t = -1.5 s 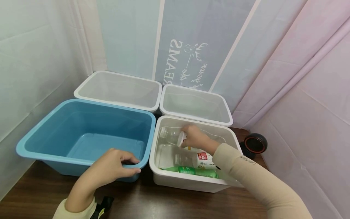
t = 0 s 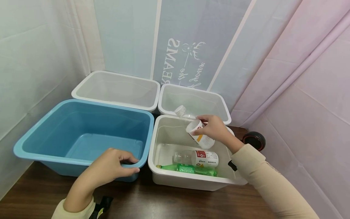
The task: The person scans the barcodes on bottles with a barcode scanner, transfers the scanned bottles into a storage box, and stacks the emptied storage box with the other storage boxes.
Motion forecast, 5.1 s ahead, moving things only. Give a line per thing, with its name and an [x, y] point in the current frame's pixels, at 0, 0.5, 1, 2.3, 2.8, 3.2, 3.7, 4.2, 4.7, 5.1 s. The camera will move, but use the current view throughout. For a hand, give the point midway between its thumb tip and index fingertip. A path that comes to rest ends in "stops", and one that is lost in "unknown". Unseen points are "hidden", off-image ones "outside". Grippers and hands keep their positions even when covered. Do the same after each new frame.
clear plastic bottle with white cap and white-orange label: [195, 128] [200, 124] [205, 120] [236, 112] [245, 113] [248, 116] [250, 121] [253, 128] [255, 131] [257, 134]
right hand: [197, 126] [203, 123] [208, 118] [241, 109] [250, 111] [254, 113] [256, 118] [259, 125] [261, 129] [264, 132]

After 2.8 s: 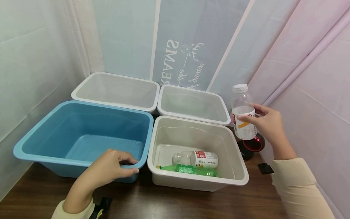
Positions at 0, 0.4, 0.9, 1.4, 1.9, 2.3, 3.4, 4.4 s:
clear plastic bottle with white cap and white-orange label: [243, 114] [247, 116] [249, 121] [252, 128] [255, 132] [256, 134] [255, 137] [251, 138]
right hand: [249, 111] [252, 113] [255, 118] [258, 125] [260, 129] [263, 132] [262, 137] [258, 140]

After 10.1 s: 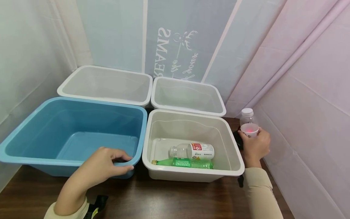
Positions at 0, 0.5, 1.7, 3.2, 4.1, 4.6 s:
clear plastic bottle with white cap and white-orange label: [249, 128] [247, 130] [247, 133] [260, 136] [258, 132] [256, 129]
right hand: [253, 131] [252, 132] [252, 136] [263, 138] [260, 134] [259, 132]

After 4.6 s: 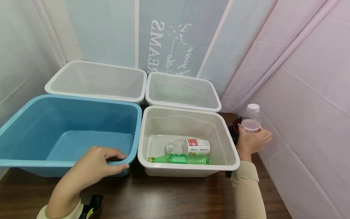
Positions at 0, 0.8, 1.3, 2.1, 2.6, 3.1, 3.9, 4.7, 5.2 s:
clear plastic bottle with white cap and white-orange label: [251, 123] [247, 123] [248, 123] [247, 128] [245, 127] [259, 127] stops
right hand: [254, 127] [250, 126] [250, 125] [249, 127] [247, 127] [261, 125] [256, 125] [254, 127] [256, 128]

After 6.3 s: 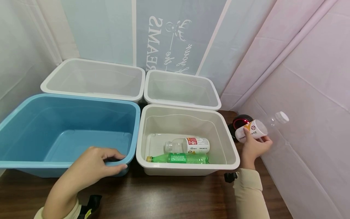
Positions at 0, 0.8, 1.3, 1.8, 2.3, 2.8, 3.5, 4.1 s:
clear plastic bottle with white cap and white-orange label: [260, 128] [257, 127] [255, 128] [250, 125] [251, 126] [256, 117] [261, 106] [262, 99]
right hand: [258, 130] [255, 130] [254, 131] [250, 127] [251, 129] [257, 120] [262, 111] [263, 104]

